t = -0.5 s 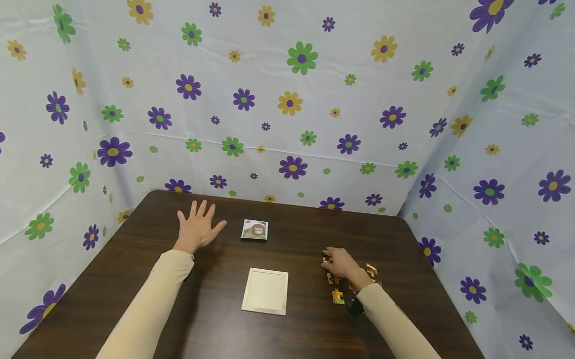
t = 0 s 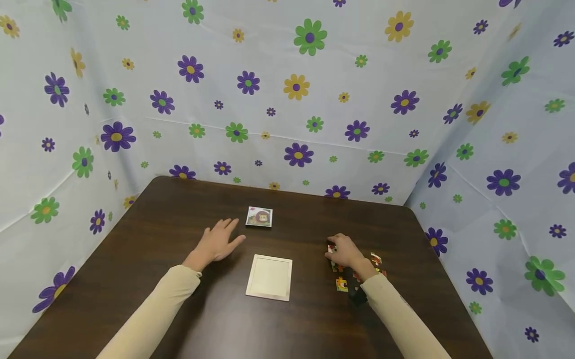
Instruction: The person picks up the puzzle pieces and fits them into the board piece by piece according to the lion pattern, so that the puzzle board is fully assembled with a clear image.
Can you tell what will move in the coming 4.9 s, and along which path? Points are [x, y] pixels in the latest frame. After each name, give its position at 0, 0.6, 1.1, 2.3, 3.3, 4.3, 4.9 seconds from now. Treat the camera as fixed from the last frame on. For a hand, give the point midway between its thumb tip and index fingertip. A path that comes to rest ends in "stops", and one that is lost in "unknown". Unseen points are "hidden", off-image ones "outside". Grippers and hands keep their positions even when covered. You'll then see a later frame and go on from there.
white corner puzzle piece with pink mark: [331, 248] [331, 248] [330, 248] [317, 248] [259, 257] stops
left hand: [238, 229] [262, 271] [256, 280] stops
right hand: [327, 249] [327, 248] [329, 248] [314, 250] [258, 266] [261, 268] [298, 242]

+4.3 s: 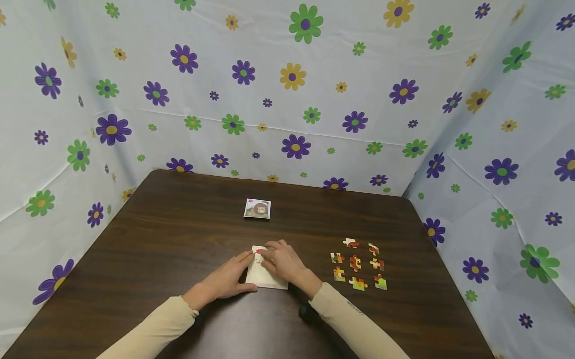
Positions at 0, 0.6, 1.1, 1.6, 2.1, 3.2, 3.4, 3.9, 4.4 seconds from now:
white edge puzzle piece with red-brown mane: [351, 243] [351, 243] [351, 243] [350, 242] [349, 243] [275, 250] [271, 253] stops
right hand: [259, 260] [295, 234] [351, 236] [352, 243] [351, 245] [277, 251] [274, 254] [272, 253] [267, 257]

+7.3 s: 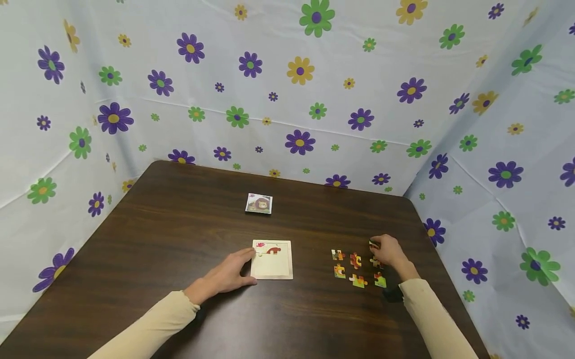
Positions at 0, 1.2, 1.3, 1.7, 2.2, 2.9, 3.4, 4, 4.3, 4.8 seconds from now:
corner puzzle piece with dark leaves and mane: [374, 244] [328, 222] [318, 222] [286, 245] stops
right hand: [373, 247] [327, 227] [316, 228] [283, 247] [285, 243] [283, 249] stops

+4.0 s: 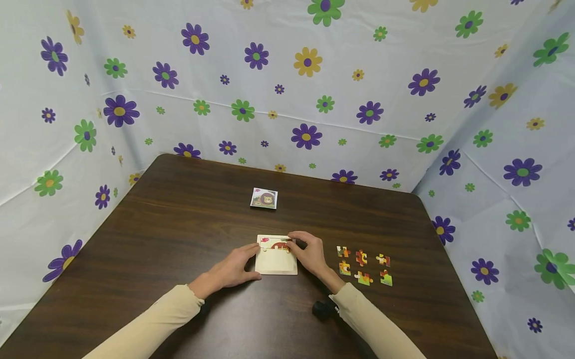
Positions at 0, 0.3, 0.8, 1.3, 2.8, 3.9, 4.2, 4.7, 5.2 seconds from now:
white, green and orange edge puzzle piece: [343, 251] [343, 251] [343, 251] [343, 251] hidden [342, 254] [342, 253] [331, 239] [274, 256]
right hand: [286, 243] [284, 247] [284, 246] [283, 248] [306, 229] [342, 256] [343, 256] [331, 240] [275, 254]

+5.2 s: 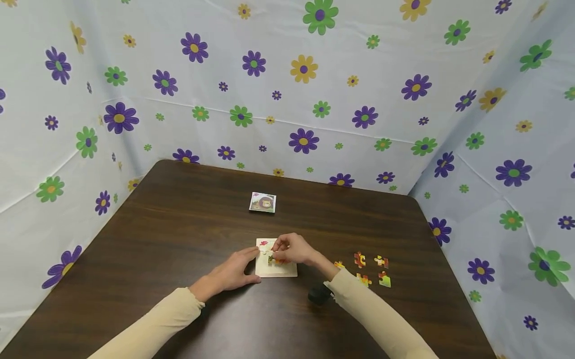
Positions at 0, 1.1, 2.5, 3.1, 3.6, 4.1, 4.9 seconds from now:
right hand: [274, 257] [269, 258] [264, 260] [263, 261] [294, 241] [354, 255] [359, 260]

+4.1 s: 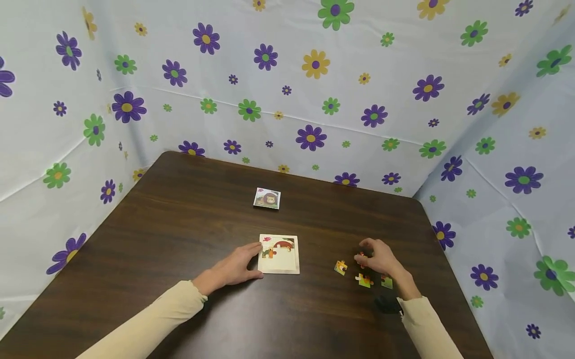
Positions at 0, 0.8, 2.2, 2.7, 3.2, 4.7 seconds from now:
orange and red lion face puzzle piece: [362, 258] [364, 258] [284, 255] stops
right hand: [358, 255] [363, 260] [285, 251] [284, 251] [281, 249] [277, 258]

